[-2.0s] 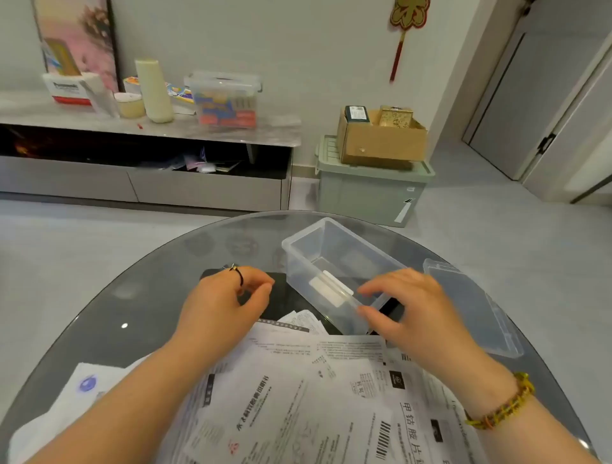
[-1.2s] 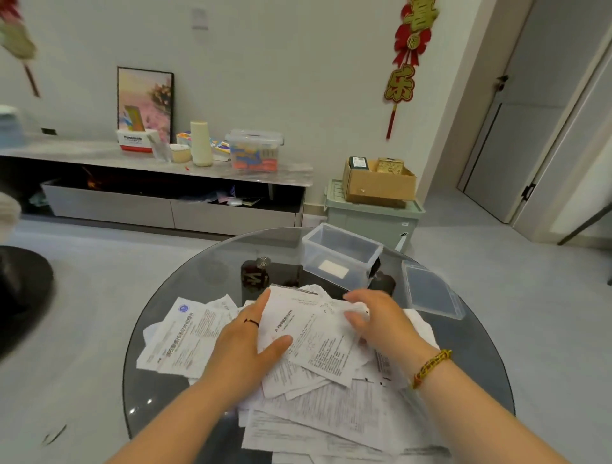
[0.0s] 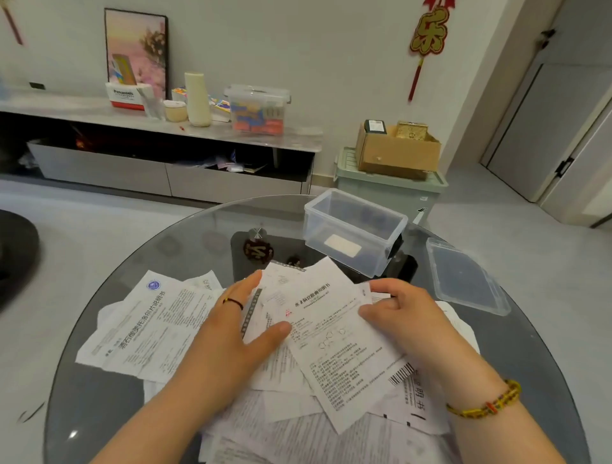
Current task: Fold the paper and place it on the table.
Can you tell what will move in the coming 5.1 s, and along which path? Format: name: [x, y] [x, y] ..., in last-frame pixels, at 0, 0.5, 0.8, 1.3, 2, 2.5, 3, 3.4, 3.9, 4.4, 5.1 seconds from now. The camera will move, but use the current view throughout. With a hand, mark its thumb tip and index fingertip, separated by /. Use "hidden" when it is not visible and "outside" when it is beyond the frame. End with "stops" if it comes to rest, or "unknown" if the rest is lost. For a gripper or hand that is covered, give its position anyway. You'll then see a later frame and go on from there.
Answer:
leaflet with red logo and barcode: [339, 342] [329, 340] [374, 341] [349, 291] [348, 331] [340, 330] [225, 242] [240, 247] [233, 247] stops
leaflet with two dense text columns: [279, 359] [279, 359] [279, 359] [279, 359] [279, 359] [279, 359] [279, 359] [304, 349] [319, 330] [332, 364] [330, 303]
left hand: [286, 309]/[260, 250] [292, 329]/[255, 274] [297, 342]/[265, 285] [305, 269]/[322, 280] [308, 301]/[316, 319] [299, 317]/[306, 313] [205, 236]/[202, 222] [221, 254]/[217, 247] [280, 251]/[282, 246] [301, 314]/[306, 322] [283, 293]/[303, 287]
right hand: [355, 302]/[350, 289] [354, 303]/[355, 274] [385, 311]/[381, 311] [379, 280]/[368, 280] [384, 273]/[356, 278] [365, 285]/[348, 291] [316, 332]/[319, 293] [322, 325]/[327, 282] [354, 293]/[354, 276] [349, 308]/[341, 302] [360, 295]/[352, 291]

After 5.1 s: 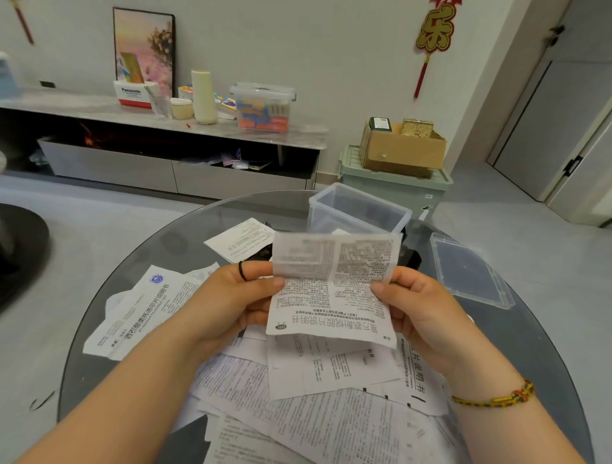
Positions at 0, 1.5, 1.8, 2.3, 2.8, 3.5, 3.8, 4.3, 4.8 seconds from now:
leaflet with two dense text columns: [333, 287] [284, 233] [244, 223] [245, 237] [239, 238] stops
small printed leaflet: hidden [315, 331] [315, 331] [315, 331] [315, 331] [322, 324] [313, 294] [319, 260] [322, 291]
left hand: [287, 282]/[307, 275] [208, 265]/[194, 239] [219, 272]/[205, 242] [222, 271]/[209, 241] [235, 250]/[234, 233] [312, 332]/[304, 264] [279, 286]/[282, 269] [294, 293]/[294, 285] [285, 283]/[296, 269]
right hand: [363, 285]/[355, 280] [323, 216]/[308, 218] [279, 201]/[266, 202] [274, 216]/[272, 216] [255, 215]/[256, 203] [335, 321]/[346, 270] [358, 278]/[372, 245] [358, 260]/[325, 268] [331, 292]/[320, 283]

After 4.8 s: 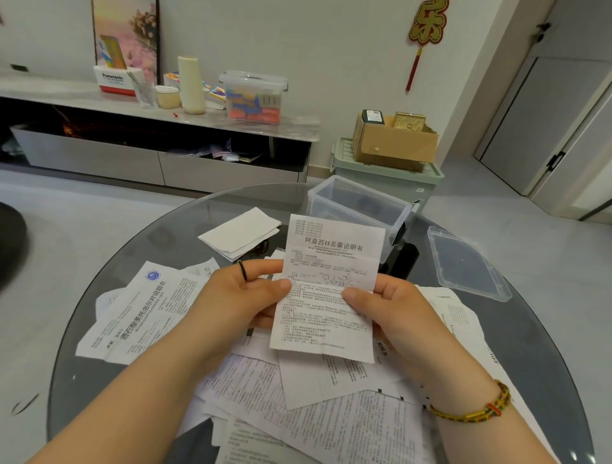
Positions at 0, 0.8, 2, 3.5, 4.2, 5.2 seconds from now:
small printed leaflet: [328, 287] [324, 306] [253, 216] [238, 233] stops
white leaflet with blank back: [330, 378] [330, 378] [330, 378] [330, 378] [338, 361] [332, 294]
left hand: [290, 279]/[301, 265] [285, 271]/[303, 279] [226, 280]/[208, 236] [239, 268]/[256, 249] [330, 327]/[340, 296] [301, 288]/[315, 281]
right hand: [337, 288]/[326, 278] [342, 282]/[332, 266] [274, 200]/[262, 203] [317, 279]/[317, 263] [355, 308]/[351, 288] [344, 298]/[338, 288]

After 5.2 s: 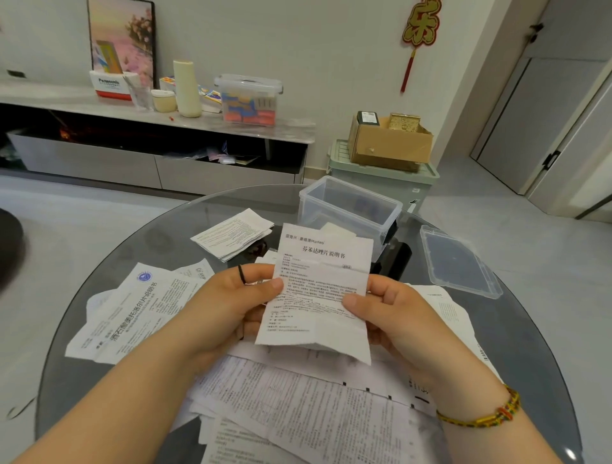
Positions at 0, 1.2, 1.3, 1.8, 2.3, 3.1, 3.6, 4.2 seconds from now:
white leaflet with blank back: [318, 292] [316, 317] [316, 312] [262, 227] [236, 230] [225, 236] [230, 235] [230, 235]
leaflet with dark header stripe: [264, 307] [264, 307] [264, 307] [264, 307] [264, 307] [264, 307] [264, 307] [312, 316]
left hand: [288, 286]/[302, 280] [287, 279]/[291, 273] [263, 260]/[269, 263] [217, 273]/[201, 237] [221, 278]/[208, 245] [222, 277]/[209, 241] [263, 268]/[259, 236] [276, 289]/[279, 244]
right hand: [332, 296]/[326, 286] [341, 301]/[329, 298] [341, 293]/[330, 288] [282, 213]/[269, 205] [256, 218]/[246, 216] [236, 219]/[244, 205] [304, 294]/[303, 268] [329, 284]/[325, 270]

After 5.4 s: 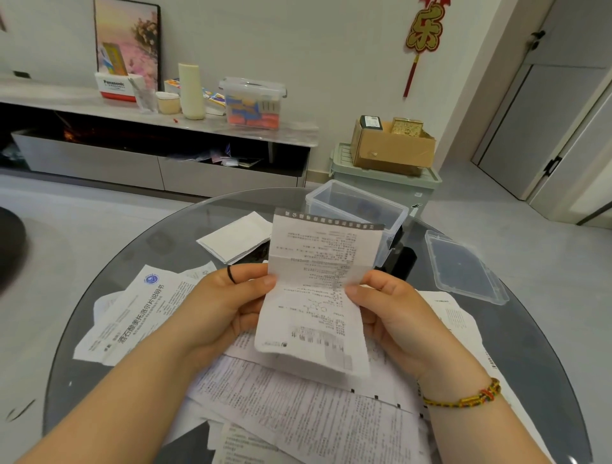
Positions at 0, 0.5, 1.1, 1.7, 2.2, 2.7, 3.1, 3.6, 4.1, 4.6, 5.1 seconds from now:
leaflet with dark header stripe: [316, 290] [318, 323] [306, 299] [306, 293] [293, 309] [256, 222] [240, 228] [237, 235] stops
long leaflet with QR code: [378, 373] [378, 373] [378, 373] [378, 373] [378, 373] [378, 373] [378, 373] [378, 373] [378, 373] [378, 373] [341, 348]
left hand: [276, 281]/[295, 275] [284, 282]/[294, 282] [277, 284]/[282, 266] [276, 275]/[282, 279] [266, 274]/[273, 269] [186, 254]/[195, 238] [191, 256]/[197, 242] [198, 257]/[199, 240] [229, 253]/[226, 240] [290, 323]/[273, 245] [279, 284]/[294, 237]
right hand: [338, 288]/[324, 281] [340, 286]/[335, 283] [329, 301]/[325, 300] [334, 288]/[328, 284] [315, 283]/[311, 285] [282, 211]/[277, 215] [263, 218]/[263, 218] [257, 221]/[260, 207] [260, 219]/[258, 215] [321, 307]/[325, 269] [334, 293]/[332, 278]

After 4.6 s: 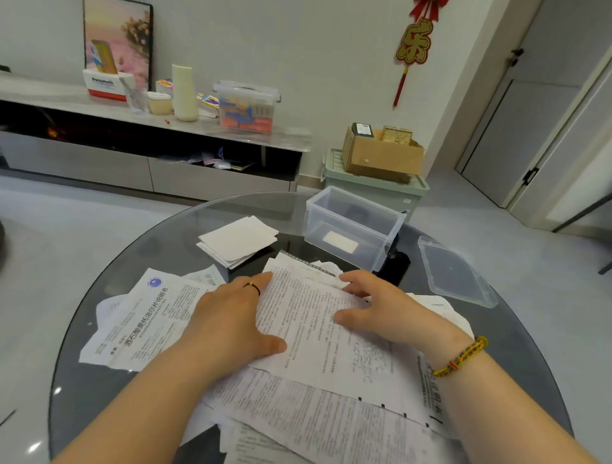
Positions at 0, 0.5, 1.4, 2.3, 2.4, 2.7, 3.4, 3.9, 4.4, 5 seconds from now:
long leaflet with QR code: [339, 344] [334, 355] [301, 311] [313, 332] [311, 330] [318, 325] [316, 289] [326, 293] [318, 279] [308, 297]
left hand: [295, 326]/[277, 249] [286, 288]/[302, 242] [266, 280]/[279, 287] [265, 279]/[277, 271] [256, 262]/[278, 272] [282, 295]/[295, 302] [277, 293]/[288, 291] [274, 296]/[295, 292] [279, 286]/[277, 281] [290, 292]/[294, 305]
right hand: [325, 310]/[328, 273] [338, 296]/[336, 282] [341, 290]/[333, 290] [351, 283]/[349, 281] [350, 279]/[348, 275] [357, 269]/[356, 262] [345, 284]/[337, 277] [352, 278]/[346, 276] [386, 255]/[335, 260] [341, 279]/[331, 280]

